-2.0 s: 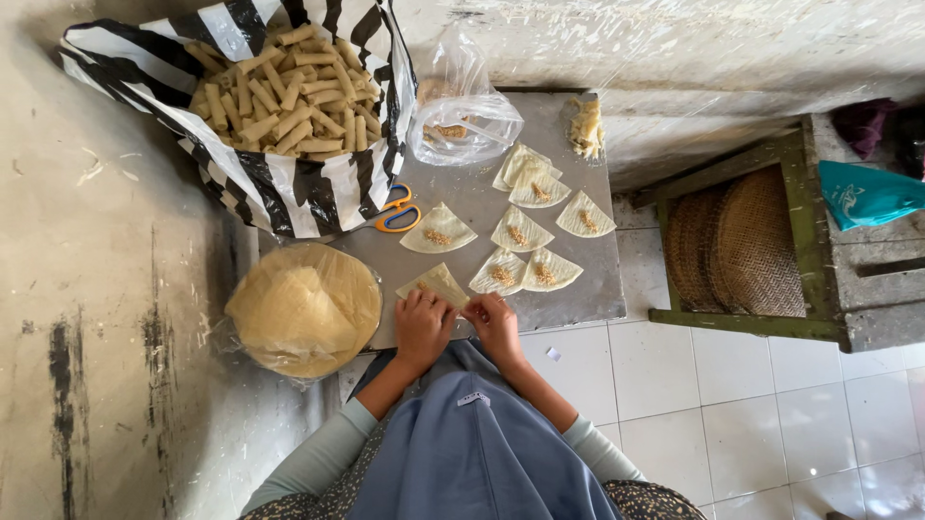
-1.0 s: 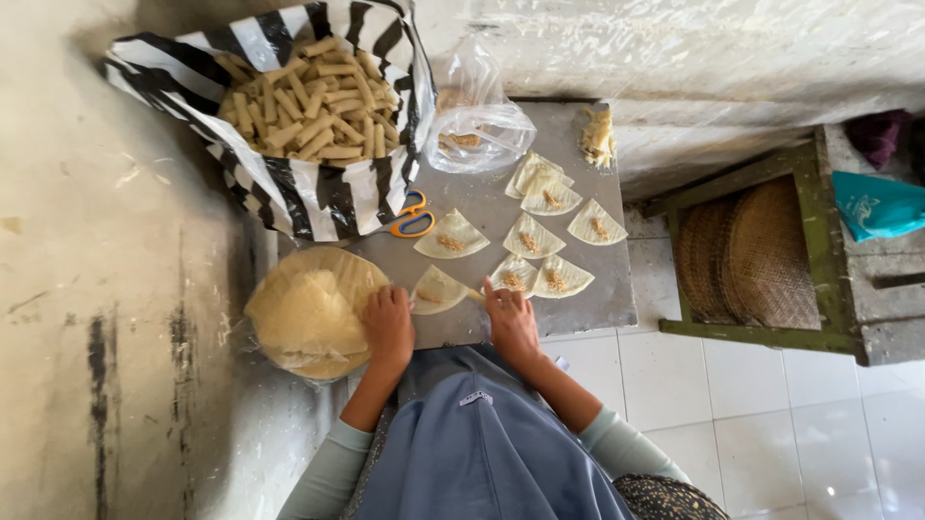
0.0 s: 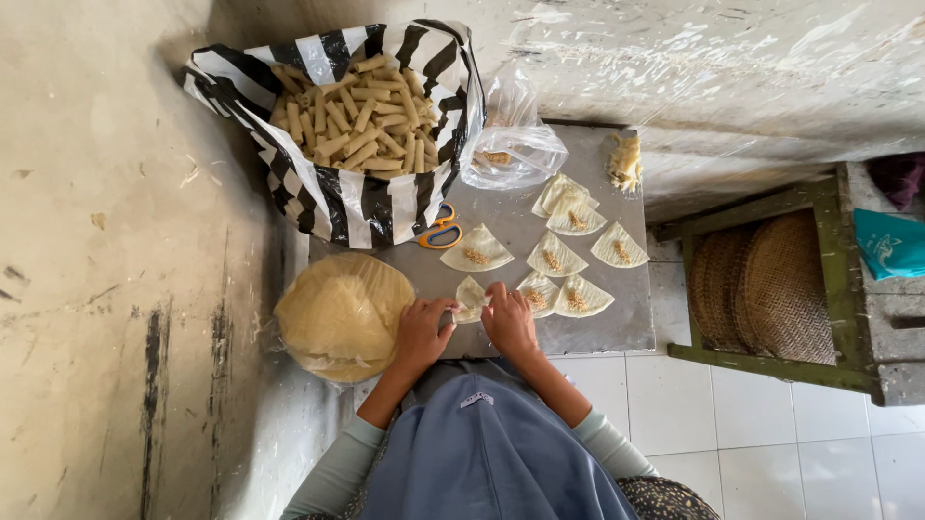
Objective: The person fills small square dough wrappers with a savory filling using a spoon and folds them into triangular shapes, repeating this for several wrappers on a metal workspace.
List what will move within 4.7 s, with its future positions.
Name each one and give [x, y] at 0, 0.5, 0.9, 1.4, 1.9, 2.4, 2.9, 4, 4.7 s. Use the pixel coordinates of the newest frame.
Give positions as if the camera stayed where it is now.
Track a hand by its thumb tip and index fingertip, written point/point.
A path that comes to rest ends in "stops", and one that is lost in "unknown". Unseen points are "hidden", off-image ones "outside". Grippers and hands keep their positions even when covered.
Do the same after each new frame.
dough wrapper with filling: [470, 300] [465, 299] [460, 294] [458, 295] [456, 293] [465, 286] [463, 275] hidden hidden
left hand: [456, 325]/[455, 305] [457, 321]/[453, 317] [454, 308]/[452, 307] [451, 313]/[449, 305] [448, 306]/[446, 304] [457, 287]/[456, 273] [450, 252]/[443, 232] [465, 274]/[463, 257] [466, 249]/[463, 248]
right hand: [483, 309]/[488, 293] [480, 305]/[490, 294] [461, 317]/[466, 297] [467, 314]/[470, 304] [469, 309]/[471, 304] [483, 314]/[477, 293] [483, 296]/[470, 267] [504, 264]/[515, 253] [476, 256]/[482, 239]

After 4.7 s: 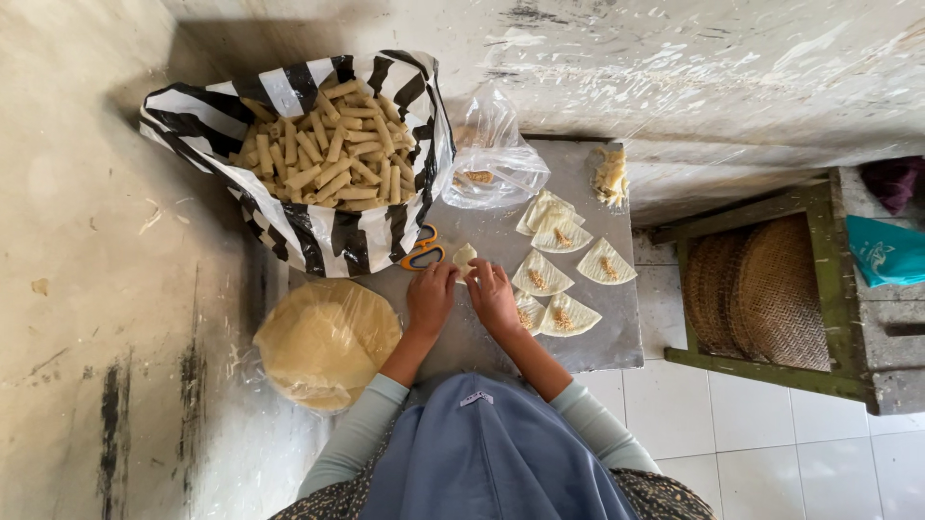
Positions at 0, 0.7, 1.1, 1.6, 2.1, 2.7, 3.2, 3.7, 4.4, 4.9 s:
dough wrapper with filling: [464, 263] [460, 263] [461, 261] [466, 285] [459, 267] hidden hidden hidden hidden hidden
dough wrapper with filling: [529, 313] [529, 313] [529, 313] [529, 313] [529, 313] [523, 319] [496, 328] [482, 324] [477, 313] [474, 306]
left hand: [455, 273]/[453, 272] [453, 272]/[447, 270] [458, 274]/[453, 272] [460, 288]/[455, 276] [450, 277]/[445, 267] [494, 319]/[486, 317] [459, 328]/[455, 325] [469, 350]/[465, 327] [461, 329]/[465, 322] [464, 315]/[458, 309]
right hand: [466, 279]/[471, 262] [469, 277]/[473, 270] [473, 276]/[471, 270] [484, 316]/[475, 289] [476, 282]/[461, 252] [478, 229]/[475, 217] [514, 335]/[523, 322] [488, 333]/[495, 317] [485, 326]/[482, 318] [483, 320]/[482, 313]

